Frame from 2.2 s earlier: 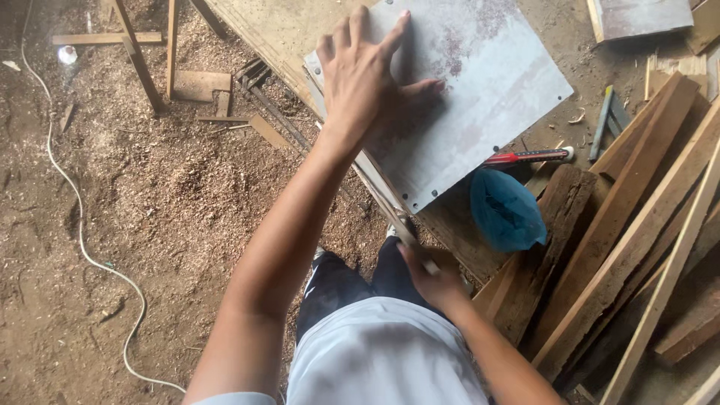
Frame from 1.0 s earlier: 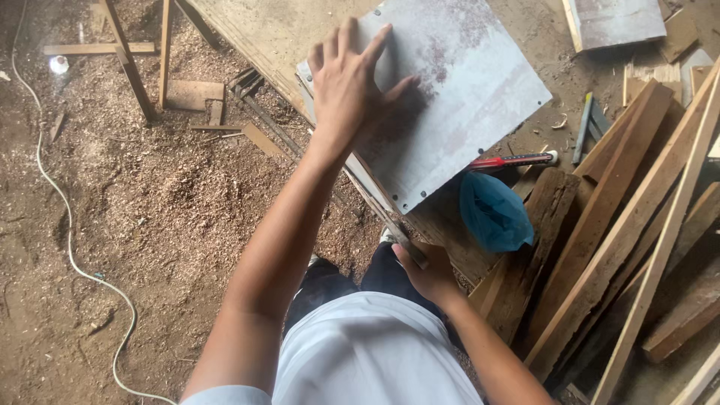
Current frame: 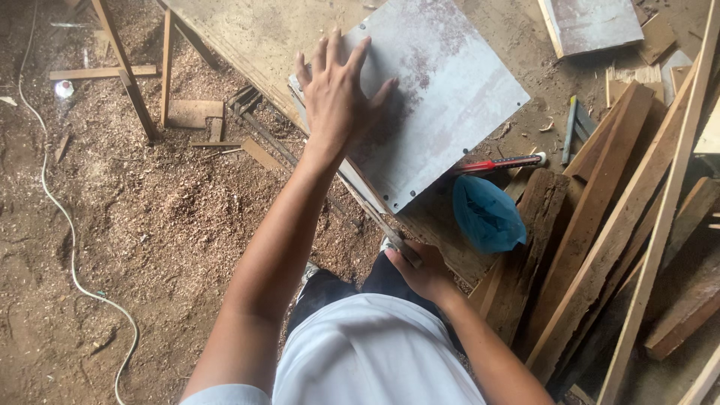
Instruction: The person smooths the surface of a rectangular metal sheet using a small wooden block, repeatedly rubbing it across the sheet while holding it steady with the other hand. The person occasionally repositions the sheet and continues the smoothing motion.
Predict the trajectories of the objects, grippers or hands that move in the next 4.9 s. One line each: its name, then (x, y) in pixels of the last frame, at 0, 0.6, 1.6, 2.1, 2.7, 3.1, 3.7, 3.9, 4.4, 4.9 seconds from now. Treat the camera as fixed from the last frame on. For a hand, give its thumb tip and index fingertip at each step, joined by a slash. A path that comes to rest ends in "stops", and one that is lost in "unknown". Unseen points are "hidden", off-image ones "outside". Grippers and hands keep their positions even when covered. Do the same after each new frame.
hand saw with wooden handle: (368, 207) (369, 207) (391, 223) (361, 198) (382, 221) (378, 215) (399, 249) (383, 223) (363, 205) (353, 200)
left hand: (392, 83)/(362, 38) (391, 83)/(362, 39) (401, 90)/(369, 27) (403, 87)/(369, 25) (400, 92)/(367, 28) (406, 92)/(370, 28) (400, 91)/(368, 31) (399, 87)/(363, 24) (401, 87)/(367, 25) (402, 85)/(369, 23)
right hand: (388, 253)/(402, 262) (388, 247)/(404, 249) (410, 255)/(423, 272) (387, 245)/(379, 236) (402, 262)/(412, 276) (394, 257)/(400, 269) (413, 281)/(422, 304) (403, 262)/(407, 279) (377, 250)/(379, 252) (366, 245)/(378, 264)

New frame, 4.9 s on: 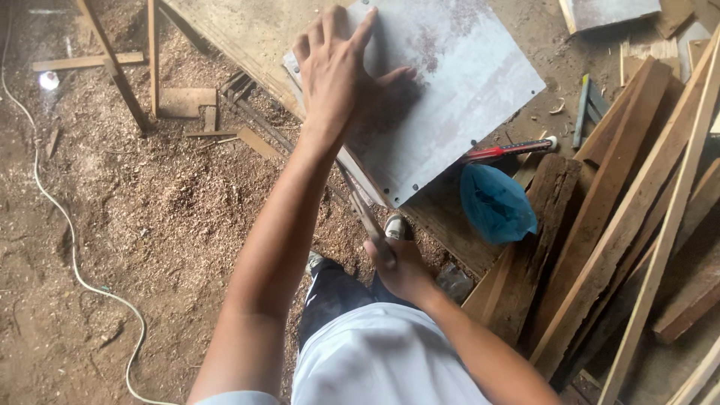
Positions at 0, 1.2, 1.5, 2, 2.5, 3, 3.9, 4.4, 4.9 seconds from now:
hand saw with wooden handle: (356, 199) (398, 239) (363, 198) (354, 197) (382, 224) (396, 239) (403, 245) (406, 249) (382, 235)
right hand: (372, 246)/(385, 264) (415, 278)/(419, 293) (383, 244)/(397, 261) (386, 251)/(394, 262) (404, 264)/(406, 272) (417, 279)/(413, 282) (420, 280)/(428, 293) (417, 279)/(418, 284) (402, 280)/(411, 290)

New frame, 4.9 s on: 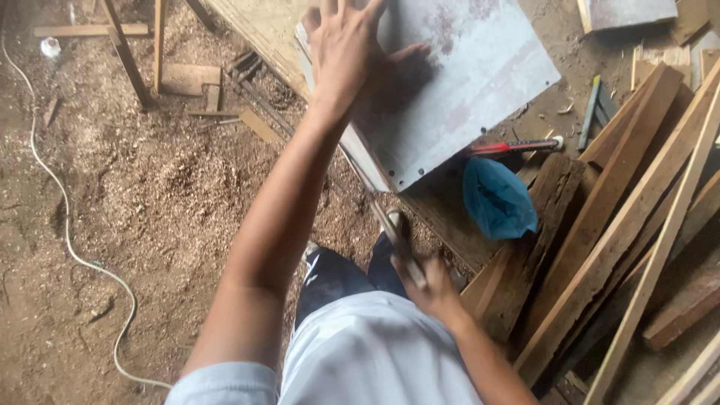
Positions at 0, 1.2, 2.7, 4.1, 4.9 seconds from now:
hand saw with wooden handle: (382, 217) (382, 196) (359, 173) (363, 181) (358, 171)
right hand: (399, 264)/(407, 274) (402, 242)/(411, 258) (381, 222)/(390, 231) (391, 249)/(402, 220) (380, 219)/(390, 218)

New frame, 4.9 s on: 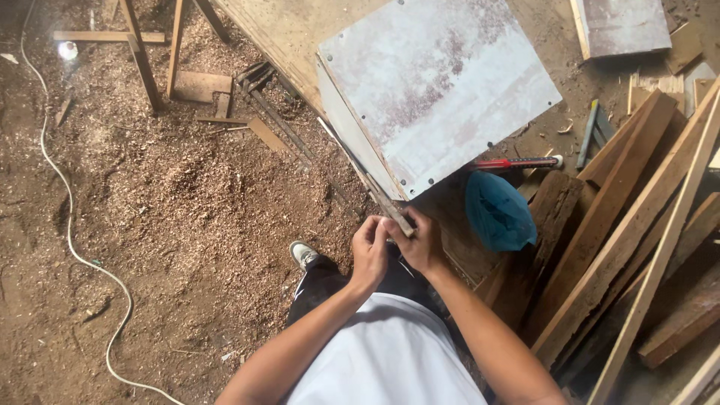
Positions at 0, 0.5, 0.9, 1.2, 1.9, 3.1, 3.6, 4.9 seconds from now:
hand saw with wooden handle: (367, 178) (369, 181) (367, 177) (351, 175) (344, 177) (349, 169) stops
left hand: (386, 222)/(391, 228) (408, 236)/(389, 216) (415, 220)/(387, 208) (387, 217)/(362, 206) (389, 211)/(363, 205) (399, 209)/(373, 200) (404, 206)/(374, 198) (402, 214)/(374, 201)
right hand: (387, 224)/(395, 224) (407, 216)/(430, 190) (394, 203)/(397, 146) (369, 210)/(374, 161) (380, 62)/(402, 11) outside outside outside

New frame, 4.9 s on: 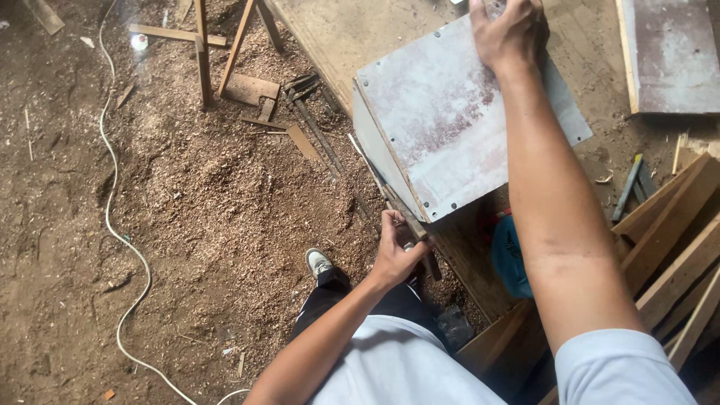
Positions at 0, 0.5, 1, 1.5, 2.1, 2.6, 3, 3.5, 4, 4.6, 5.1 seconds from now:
left hand: (430, 238)/(403, 221) (424, 235)/(402, 219) (427, 232)/(402, 213) (430, 225)/(403, 209) (431, 222)/(402, 211) (428, 224)/(400, 213) (414, 222)/(397, 213) (398, 209)/(397, 213) (397, 226)/(398, 215) (415, 204)/(407, 205) (485, 171)/(537, 124)
right hand: outside (453, 24)/(455, 27) (455, 13)/(459, 10) (455, 14)/(454, 14) (422, 57)/(441, 11) (425, 56)/(440, 16) (420, 85)/(434, 38) (404, 222)/(416, 175) (406, 229)/(460, 223) (402, 226)/(414, 222) (397, 218)/(400, 221)

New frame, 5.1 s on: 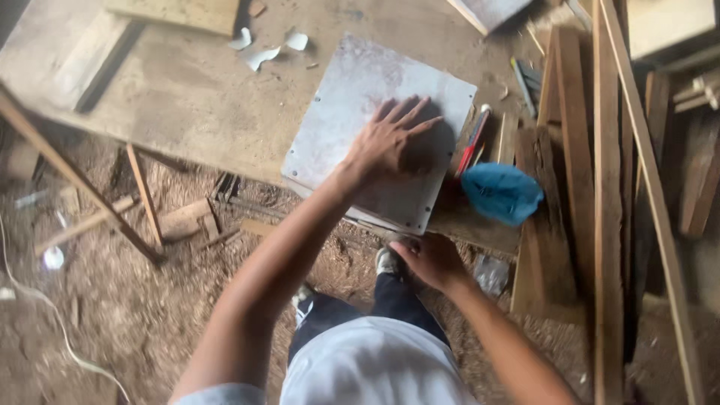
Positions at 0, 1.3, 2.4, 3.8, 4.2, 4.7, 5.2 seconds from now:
box with worn gray square top panel: (380, 132) (380, 128) (381, 128) (383, 116) (382, 133) (383, 123) (384, 125)
hand saw with wooden handle: (369, 227) (387, 228) (381, 227) (360, 211) (392, 239) (376, 221) (372, 220)
left hand: (435, 170)/(443, 113) (437, 181)/(446, 122) (429, 170)/(444, 113) (452, 178)/(451, 105) (443, 178)/(451, 106) (453, 178)/(453, 108) (450, 185)/(452, 113)
right hand: (397, 247)/(401, 245) (433, 259)/(439, 254) (411, 246)/(423, 252) (389, 249)/(403, 260) (418, 253)/(429, 264) (407, 250)/(421, 266) (403, 249)/(409, 257)

